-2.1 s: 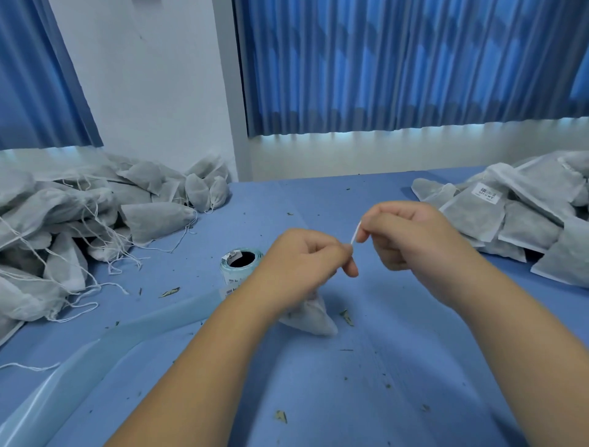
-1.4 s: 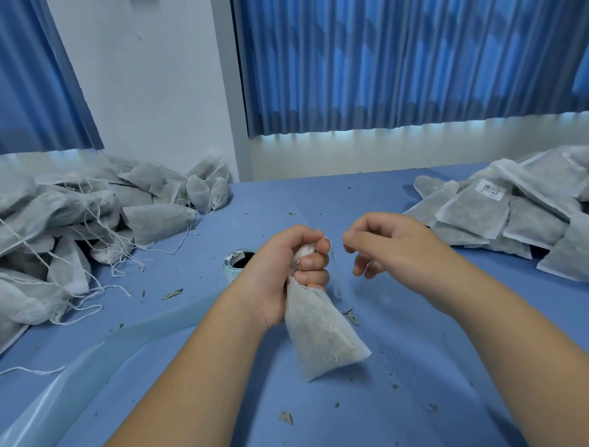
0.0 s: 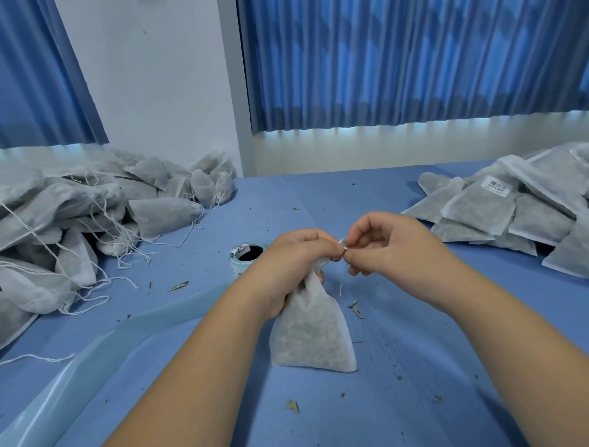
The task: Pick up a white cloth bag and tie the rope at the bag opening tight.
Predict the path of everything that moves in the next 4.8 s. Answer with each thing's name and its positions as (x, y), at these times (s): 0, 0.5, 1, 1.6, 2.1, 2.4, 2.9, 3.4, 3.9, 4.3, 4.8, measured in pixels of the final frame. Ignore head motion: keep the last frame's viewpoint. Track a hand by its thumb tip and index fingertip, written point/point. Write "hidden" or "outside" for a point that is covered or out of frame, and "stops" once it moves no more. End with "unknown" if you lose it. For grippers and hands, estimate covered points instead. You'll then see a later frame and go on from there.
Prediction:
white cloth drawstring bag: (313, 327) (312, 332) (313, 331) (319, 327) (322, 322) (323, 320) (318, 320) (312, 319) (317, 322) (345, 326) (333, 286)
left hand: (342, 249)/(342, 255) (341, 259)/(340, 267) (339, 254)/(339, 265) (345, 250)/(344, 261) (336, 243)/(337, 251) (335, 242)/(333, 252) (332, 239)/(334, 249) (327, 237)/(329, 250) (347, 250)/(347, 270) (362, 294)/(357, 299) (334, 246)/(328, 255)
right hand: (340, 255)/(346, 247) (352, 260)/(341, 263) (350, 262)/(345, 263) (347, 258)/(344, 251) (346, 245)/(349, 242) (333, 247)/(338, 257) (367, 233)/(370, 244) (360, 235)/(370, 240) (394, 207)/(408, 212) (414, 194)/(423, 199) (337, 259)/(332, 265)

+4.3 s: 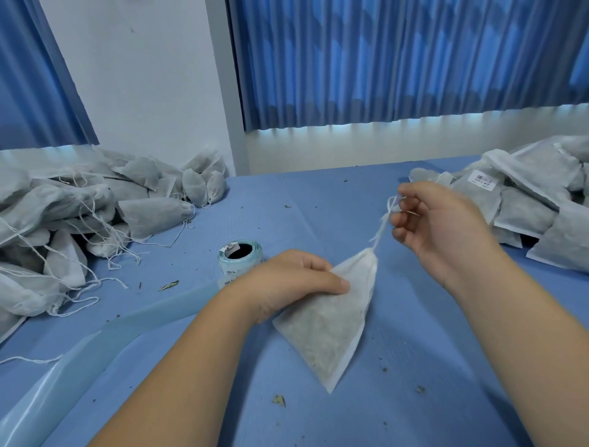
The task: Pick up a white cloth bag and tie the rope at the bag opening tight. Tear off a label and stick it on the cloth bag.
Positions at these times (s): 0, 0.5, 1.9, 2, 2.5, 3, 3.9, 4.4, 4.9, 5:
white cloth drawstring bag: (331, 321) (321, 282) (193, 341) (193, 343) (197, 345) (193, 341) (211, 364) (222, 369) (198, 373) (195, 369)
small white printed label: hidden hidden hidden hidden hidden (233, 295) (183, 278) (174, 285) (186, 309) (189, 311)
left hand: (348, 289)/(343, 294) (321, 242)/(316, 251) (183, 308)/(158, 326) (189, 306)/(167, 321) (189, 307)/(165, 320) (183, 305)/(154, 323) (214, 308)/(218, 306) (226, 334)/(233, 322) (204, 333)/(227, 315) (200, 331)/(226, 311)
right hand: (398, 189)/(407, 194) (324, 255)/(318, 261) (226, 293)/(212, 279) (232, 296)/(218, 292) (238, 291)/(220, 290) (250, 290)/(242, 277) (208, 291)/(172, 263) (204, 292)/(186, 277) (225, 298)/(193, 306) (227, 298)/(196, 307)

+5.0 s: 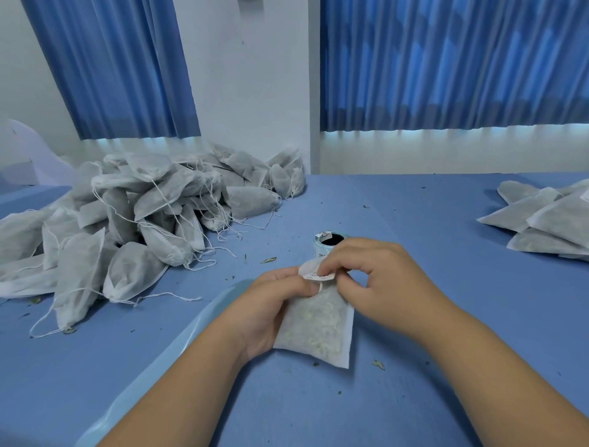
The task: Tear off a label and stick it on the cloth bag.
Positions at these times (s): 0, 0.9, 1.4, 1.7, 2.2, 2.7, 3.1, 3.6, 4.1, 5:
white cloth drawstring bag: (318, 321) (325, 309) (328, 311) (323, 317) (341, 310) (507, 272) outside outside hidden hidden
small white printed label: (318, 275) (330, 278) (329, 282) (325, 285) (337, 269) (509, 236) outside outside hidden hidden
left hand: (319, 294)/(337, 283) (322, 279)/(328, 270) (308, 267)/(304, 256) (319, 273)/(327, 280) (339, 278)/(347, 275) (480, 219)/(496, 241) outside (536, 213)/(548, 206) (291, 225)/(299, 227) (261, 210)/(254, 191)
right hand: (341, 272)/(317, 274) (317, 278)/(325, 261) (321, 287)/(325, 271) (316, 287)/(325, 278) (332, 260)/(344, 278) (502, 302)/(490, 292) outside outside (352, 223)/(345, 217) (319, 237)/(320, 237)

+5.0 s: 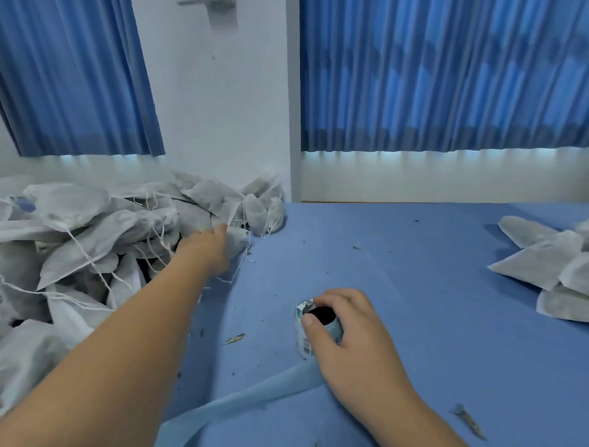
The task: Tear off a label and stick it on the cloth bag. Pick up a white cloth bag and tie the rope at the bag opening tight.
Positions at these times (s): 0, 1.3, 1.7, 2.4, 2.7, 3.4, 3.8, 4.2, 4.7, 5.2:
white cloth drawstring bag: (230, 241) (490, 336) (477, 356) (453, 400) (466, 421) (449, 438) (453, 444) outside outside (444, 446)
roll of labels with blue backing strip: (318, 327) (375, 369) stops
left hand: (230, 254)/(222, 229) (524, 340)/(505, 296) (542, 364)/(503, 339) (473, 315)/(509, 340) (511, 366)/(552, 403) (499, 342)/(511, 370) (514, 356)/(528, 389) (526, 373)/(540, 396) (519, 366)/(521, 378) (529, 350)/(525, 369)
right hand: (303, 316)/(304, 316) (486, 304)/(485, 340) (513, 339)/(529, 372) (485, 347)/(505, 390) (530, 336)/(538, 366) (518, 336)/(521, 356) (514, 358)/(525, 379) (527, 381)/(541, 394) (522, 368)/(535, 383) (507, 344)/(523, 341)

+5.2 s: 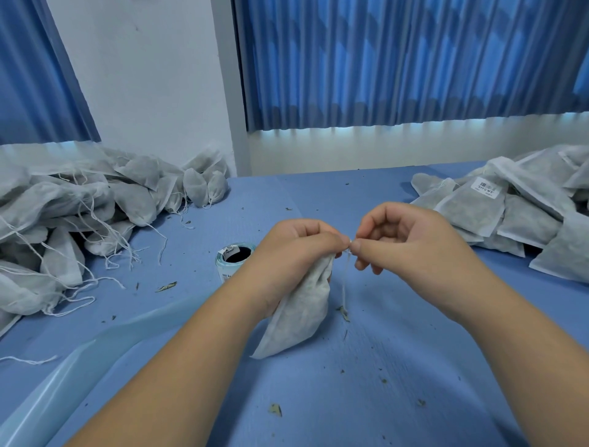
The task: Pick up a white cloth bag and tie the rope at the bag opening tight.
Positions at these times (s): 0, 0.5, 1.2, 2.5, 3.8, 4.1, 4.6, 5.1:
white cloth drawstring bag: (298, 313) (300, 317) (297, 318) (302, 321) (297, 319) (297, 317) (289, 320) (329, 312)
left hand: (353, 242)/(349, 255) (350, 237)/(346, 251) (348, 245)/(354, 264) (341, 239)/(343, 258) (345, 231)/(343, 247) (340, 226)/(339, 242) (330, 226)/(329, 242) (372, 257)/(368, 274)
right hand: (349, 245)/(356, 240) (353, 244)/(350, 258) (349, 254)/(352, 265) (347, 244)/(334, 250) (382, 227)/(392, 233) (374, 223)/(381, 231) (370, 232)/(377, 242) (398, 213)/(421, 213)

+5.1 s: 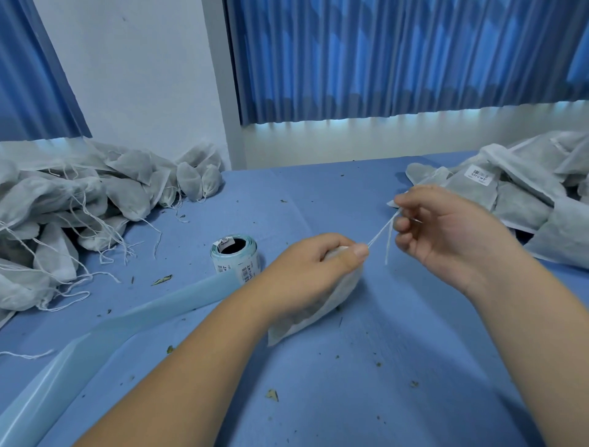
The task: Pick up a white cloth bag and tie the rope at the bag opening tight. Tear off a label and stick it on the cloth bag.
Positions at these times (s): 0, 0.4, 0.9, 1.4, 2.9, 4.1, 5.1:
white cloth drawstring bag: (324, 300) (338, 294) (340, 269) (330, 269) (195, 338) (193, 339) (186, 335)
small white printed label: hidden hidden hidden hidden hidden (252, 282) (281, 271)
left hand: (365, 244)/(362, 262) (358, 267)/(343, 281) (336, 214)/(342, 238) (329, 236)/(332, 250) (180, 300)/(174, 314) (173, 302)/(163, 322) (171, 296)/(179, 302)
right hand: (391, 200)/(413, 200) (401, 183)/(421, 191) (345, 242)/(344, 246) (345, 247)/(321, 248) (239, 284)/(242, 279) (260, 280)/(256, 275) (298, 270)/(283, 269)

